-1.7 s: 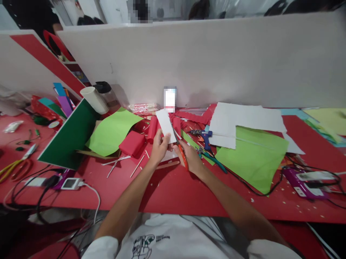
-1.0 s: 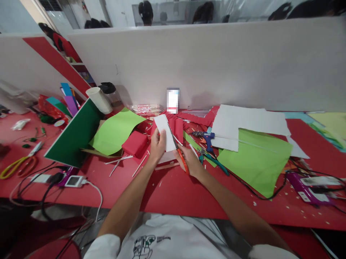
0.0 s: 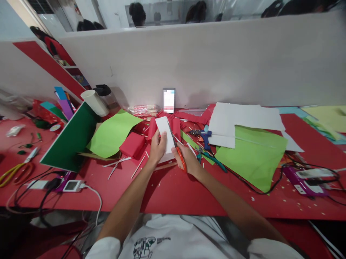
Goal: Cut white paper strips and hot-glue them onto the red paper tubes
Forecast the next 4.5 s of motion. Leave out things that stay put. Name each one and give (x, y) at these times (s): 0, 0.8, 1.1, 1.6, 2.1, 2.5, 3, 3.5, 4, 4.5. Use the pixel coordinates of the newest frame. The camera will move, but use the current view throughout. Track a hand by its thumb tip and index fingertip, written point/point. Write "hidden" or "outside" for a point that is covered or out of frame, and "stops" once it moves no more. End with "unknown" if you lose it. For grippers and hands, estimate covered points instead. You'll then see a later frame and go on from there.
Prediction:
white paper strip: (165, 134) (167, 135) (168, 136) (168, 136) (169, 137) (171, 138) (172, 139) (173, 140) (172, 139) (176, 143)
scissors with red and yellow handles: (179, 153) hidden hidden (179, 152) (180, 152) (181, 151) (182, 151) (182, 149) (183, 150) (186, 148)
left hand: (167, 131)/(167, 134) (170, 131)/(169, 137) (171, 132)/(170, 137) (171, 132)/(168, 138) (172, 133)/(170, 139) (175, 134)/(172, 139) (176, 135)/(174, 140) (177, 136)/(175, 140) (175, 135)/(173, 139) (178, 139)/(176, 142)

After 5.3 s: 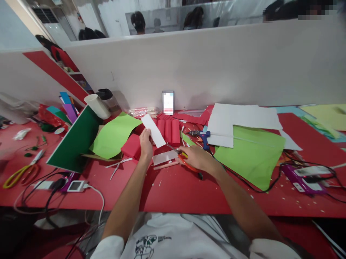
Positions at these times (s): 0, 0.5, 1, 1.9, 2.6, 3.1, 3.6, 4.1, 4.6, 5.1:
white paper strip: (154, 131) (163, 135) (168, 137) (180, 133) (183, 130) (173, 141) (176, 133) (177, 141) (171, 153) (160, 137)
scissors with red and yellow handles: (184, 160) (177, 163) stops
left hand: (152, 128)/(150, 136) (162, 130)/(158, 139) (168, 132)/(163, 141) (161, 132)/(164, 132) (141, 125)/(144, 126) (170, 133)/(166, 129) (165, 136)/(164, 131) (171, 148)/(172, 138) (174, 149)/(172, 150) (161, 133)/(158, 134)
right hand: (178, 157)/(178, 155) (177, 157)/(176, 156) (181, 145)/(182, 146) (177, 140)/(177, 144) (187, 132)/(177, 135) (178, 140)/(172, 147) (190, 131)/(190, 125) (181, 147)/(183, 137) (179, 155)/(176, 142) (200, 140)/(210, 144)

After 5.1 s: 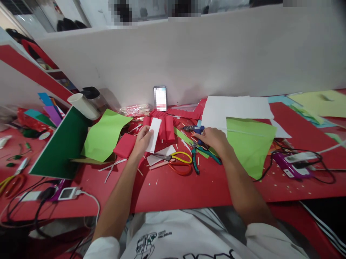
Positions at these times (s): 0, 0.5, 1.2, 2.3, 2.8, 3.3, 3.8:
white paper strip: (154, 135) (153, 134) (152, 135) (160, 140) stops
blue hot glue gun: (197, 130) (201, 124) (202, 113) (194, 127) (193, 127) stops
left hand: (154, 131)/(152, 132) (153, 131)/(150, 132) (152, 131)/(150, 133) (162, 131)/(159, 138) stops
right hand: (195, 135)/(204, 139) (202, 127)/(205, 133) (198, 125)/(198, 121) (188, 129)/(189, 136) (187, 129)/(192, 137) (185, 131)/(190, 138) (186, 130)/(190, 134)

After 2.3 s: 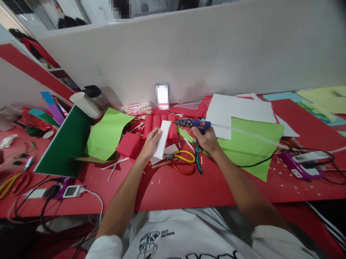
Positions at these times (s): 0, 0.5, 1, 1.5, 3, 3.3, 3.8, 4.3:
blue hot glue gun: (197, 125) (197, 126) (194, 128) (195, 127) (195, 127) (191, 132) (196, 127) (196, 125)
right hand: (191, 127)/(192, 135) (191, 127)/(195, 135) (188, 130)/(193, 136) (189, 129)/(193, 133) (188, 130)/(191, 136) (184, 136)/(188, 138) (191, 129)/(190, 136) (191, 127)/(192, 136)

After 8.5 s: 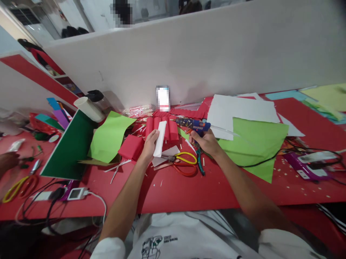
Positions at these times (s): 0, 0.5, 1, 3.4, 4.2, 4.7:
blue hot glue gun: (197, 127) (192, 131) (192, 132) (190, 136) (187, 141) (190, 139)
right hand: (189, 131)/(190, 137) (187, 133)/(193, 141) (187, 134)/(194, 143) (185, 139)/(191, 141) (182, 144)/(189, 145) (184, 143)/(190, 145)

